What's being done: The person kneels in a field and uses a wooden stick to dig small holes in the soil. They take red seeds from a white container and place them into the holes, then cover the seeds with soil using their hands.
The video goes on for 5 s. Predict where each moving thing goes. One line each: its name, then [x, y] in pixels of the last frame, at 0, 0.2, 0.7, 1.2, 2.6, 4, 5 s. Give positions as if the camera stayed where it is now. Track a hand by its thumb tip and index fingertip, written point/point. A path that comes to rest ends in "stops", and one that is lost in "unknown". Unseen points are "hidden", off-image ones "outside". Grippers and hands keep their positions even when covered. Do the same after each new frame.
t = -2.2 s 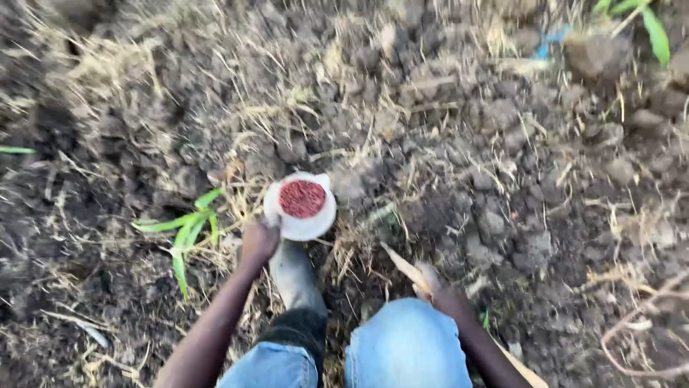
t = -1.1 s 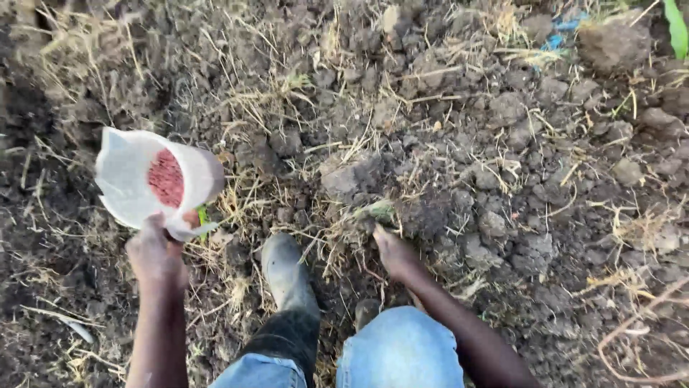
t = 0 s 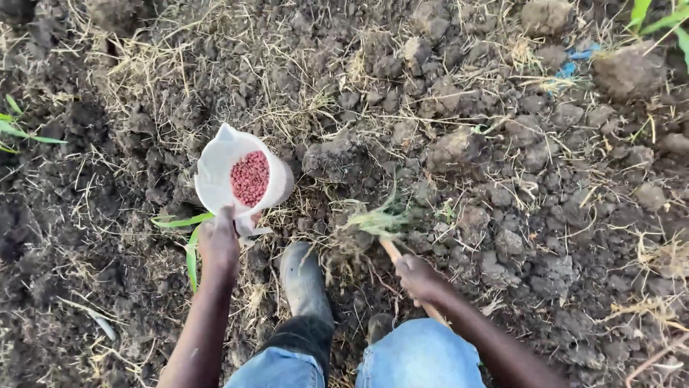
white plastic jug of red seeds: [242, 178] [245, 179] [244, 177] [237, 197] [265, 195] [160, 192] [240, 202]
pointed wooden stick: [433, 308] [450, 307] [412, 284] [467, 311] [441, 306] [416, 277] [423, 319]
tuft of grass with roots: [368, 226] [361, 240] [343, 243] [321, 231] stops
left hand: [239, 204]/[252, 224] [230, 209]/[246, 217] [232, 210]/[243, 231] [223, 227]/[227, 229] [247, 223]/[257, 234] [158, 234]/[184, 237] [227, 229]/[235, 234]
right hand: [397, 261]/[403, 265] [413, 283]/[413, 292] [382, 269]/[350, 226] [436, 283]/[440, 300] [408, 277]/[406, 290] [404, 244]/[399, 263] [405, 315]/[409, 312]

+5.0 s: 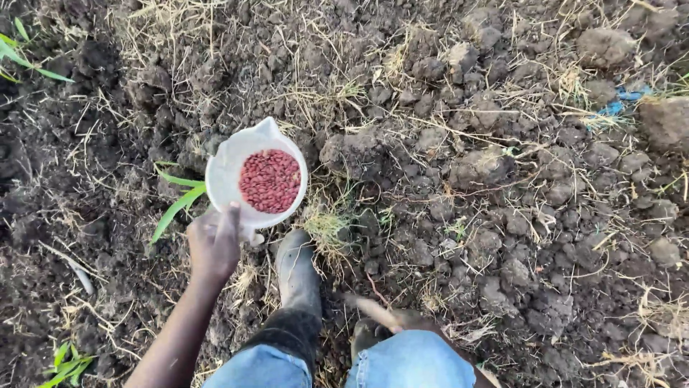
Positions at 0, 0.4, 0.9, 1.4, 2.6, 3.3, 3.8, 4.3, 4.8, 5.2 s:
white plastic jug of red seeds: [256, 178] [261, 171] [248, 164] [262, 69] [269, 82] stops
pointed wooden stick: [415, 332] [387, 328] stops
left hand: [237, 204]/[243, 211] [258, 197]/[265, 210] [246, 191]/[258, 213] [260, 102]/[272, 120] [255, 212]/[253, 203] [264, 209]/[254, 209] [260, 259]/[254, 261] [236, 213]/[218, 201] [223, 242]/[216, 253] [256, 166]/[254, 162]
right hand: [395, 323]/[398, 321] [371, 221]/[376, 183] [389, 216]/[386, 211] [404, 255]/[410, 254] [366, 216]/[378, 195] [369, 216]/[376, 201] [373, 217]/[382, 194] [360, 232]/[368, 200] [356, 219]/[360, 205] [349, 230]/[367, 205]

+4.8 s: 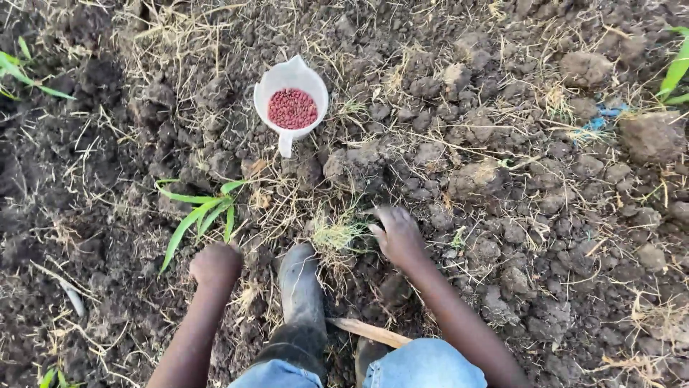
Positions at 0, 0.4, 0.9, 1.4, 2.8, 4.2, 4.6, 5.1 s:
white plastic jug of red seeds: [291, 101] [291, 101] [296, 93] [285, 127] [351, 214] [336, 206] [275, 190] [240, 188]
large dark soil clod: [354, 169] [354, 169] [354, 169] [354, 169] [354, 169] [354, 169] [354, 169] [338, 123]
left hand: [232, 252]/[224, 264] [275, 176]/[271, 172] [295, 132]/[290, 142] [269, 159]/[281, 164] [326, 233]/[315, 245] [307, 223]/[296, 241] [248, 209]/[249, 231] [228, 206]/[224, 220]
right hand: [369, 228]/[371, 215] [360, 239]/[376, 215] [356, 266]/[356, 259] [365, 251]/[374, 239] [402, 213]/[378, 199] [415, 227]/[364, 201] [375, 216]/[390, 197] [339, 128]/[353, 88]

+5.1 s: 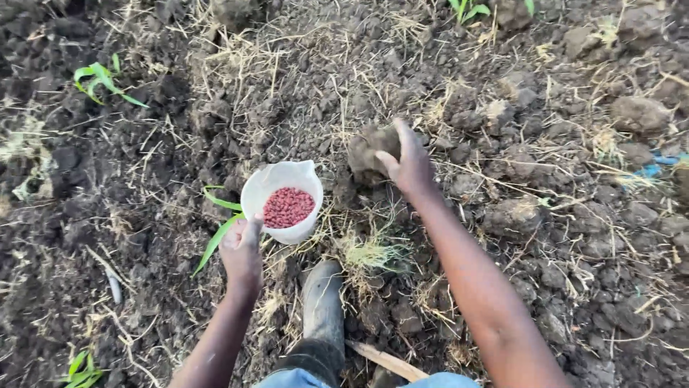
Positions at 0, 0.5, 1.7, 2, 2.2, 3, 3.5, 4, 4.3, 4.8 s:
white plastic jug of red seeds: [282, 202] [305, 208] [332, 201] [316, 195] [318, 207] [443, 146] [442, 166] [440, 160] stops
pointed wooden stick: [415, 374] [415, 374] [415, 374] [415, 374] [415, 374] [517, 367] [647, 260] [641, 275] [590, 274] [640, 306]
left hand: [266, 219]/[261, 231] [280, 232]/[271, 253] [298, 212]/[299, 212] [286, 207]/[278, 196] [292, 216]/[286, 206] [425, 151]/[410, 153] [411, 154]/[417, 117] [409, 145]/[420, 134] [429, 141]/[427, 139] [414, 146]/[418, 137]
right hand: [376, 155]/[393, 120] [367, 210]/[385, 183] [418, 248]/[419, 235] [430, 345]/[438, 330] outside/[453, 382] outside outside [633, 290]/[615, 232] [565, 267]/[572, 243] [615, 307]/[619, 325]

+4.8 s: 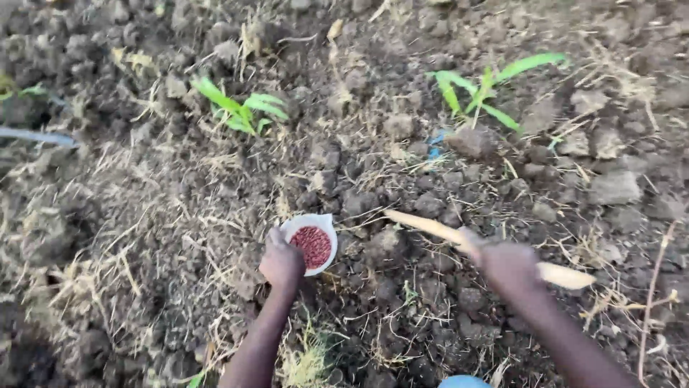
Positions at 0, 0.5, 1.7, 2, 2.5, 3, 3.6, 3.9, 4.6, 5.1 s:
pointed wooden stick: [489, 249] [461, 225] [454, 233] [455, 231] [503, 192] [442, 227] [494, 174] [443, 212] [475, 213] [473, 206]
small dark soil clod: [361, 205] [361, 205] [361, 205] [361, 205] [361, 205] [361, 205] [361, 205] [348, 195] [345, 196] [366, 193]
right hand: [479, 261]/[492, 270] [439, 231]/[449, 234] [438, 238]/[429, 224] [443, 238]/[446, 245] [494, 205]/[471, 174] [431, 242]/[421, 213] [467, 187]/[469, 171] [426, 213]/[421, 200] [422, 202]/[431, 186] [362, 197]/[363, 181]

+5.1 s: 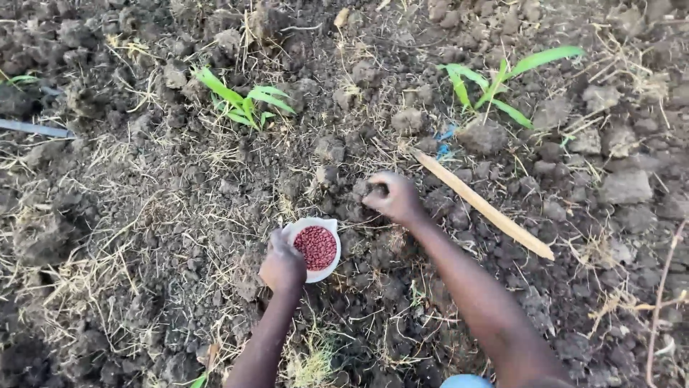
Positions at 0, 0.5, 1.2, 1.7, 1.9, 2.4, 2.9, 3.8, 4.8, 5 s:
left hand: [288, 246]/[282, 233] [284, 249]/[281, 238] [286, 252]/[283, 238] [283, 253]/[277, 242] [283, 249]/[279, 237] [284, 248]/[282, 238] [287, 250]/[286, 239] [292, 251]/[284, 235] [304, 243]/[293, 234] [292, 248]/[288, 236]
right hand: [367, 198]/[368, 182] [355, 222]/[343, 197] [394, 141]/[371, 116] [364, 212]/[363, 181] [369, 213]/[364, 192] [422, 197]/[427, 167] [366, 227]/[364, 201] [348, 228]/[361, 206] [321, 247]/[318, 250] [318, 253]/[318, 249]

